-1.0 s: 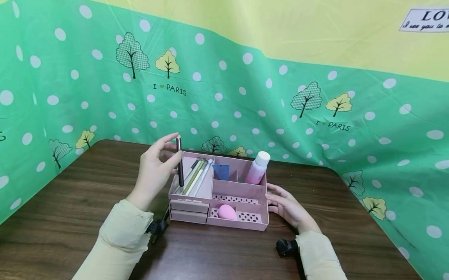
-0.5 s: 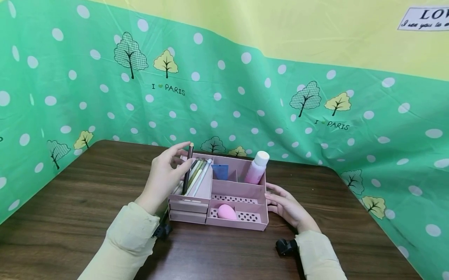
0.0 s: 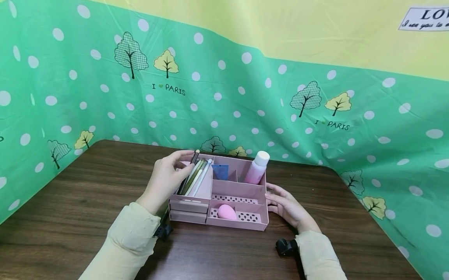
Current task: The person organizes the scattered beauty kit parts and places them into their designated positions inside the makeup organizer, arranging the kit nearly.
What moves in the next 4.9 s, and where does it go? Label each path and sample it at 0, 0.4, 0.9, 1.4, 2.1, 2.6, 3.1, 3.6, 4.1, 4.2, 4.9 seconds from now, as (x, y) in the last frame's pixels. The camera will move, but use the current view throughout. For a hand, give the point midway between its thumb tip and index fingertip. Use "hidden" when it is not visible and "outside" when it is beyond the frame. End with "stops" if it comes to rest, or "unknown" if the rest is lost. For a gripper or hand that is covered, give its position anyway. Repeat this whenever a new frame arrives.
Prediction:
left hand: (199, 158) (199, 160) (197, 165) (196, 167) (193, 162) (188, 162) (189, 164) (185, 163) (179, 162) (178, 162) (176, 173)

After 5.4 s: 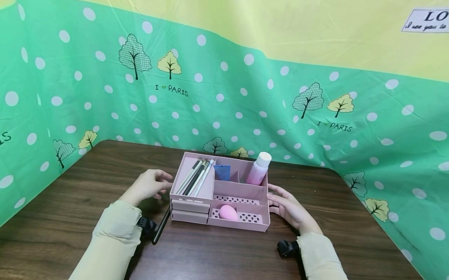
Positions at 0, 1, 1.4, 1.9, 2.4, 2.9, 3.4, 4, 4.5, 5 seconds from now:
black makeup pencil: (162, 225) (164, 224) (167, 227) (164, 225) (160, 220) (159, 216) (161, 202) (161, 188) (162, 170) (160, 162)
left hand: (178, 183) (177, 196) (177, 201) (175, 200) (174, 203) (171, 198) (169, 185) (170, 167) (167, 150) (164, 140)

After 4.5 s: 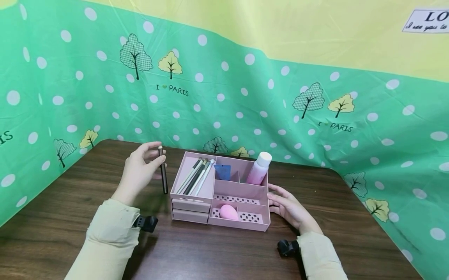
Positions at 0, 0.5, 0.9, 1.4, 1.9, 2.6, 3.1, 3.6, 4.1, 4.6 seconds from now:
black makeup pencil: (163, 170) (161, 161) (164, 156) (175, 160) (185, 168) (187, 170) (190, 171) (187, 171) (185, 171) (189, 175)
left hand: (168, 149) (164, 140) (166, 135) (180, 139) (194, 148) (198, 151) (201, 160) (198, 162) (196, 164) (192, 164)

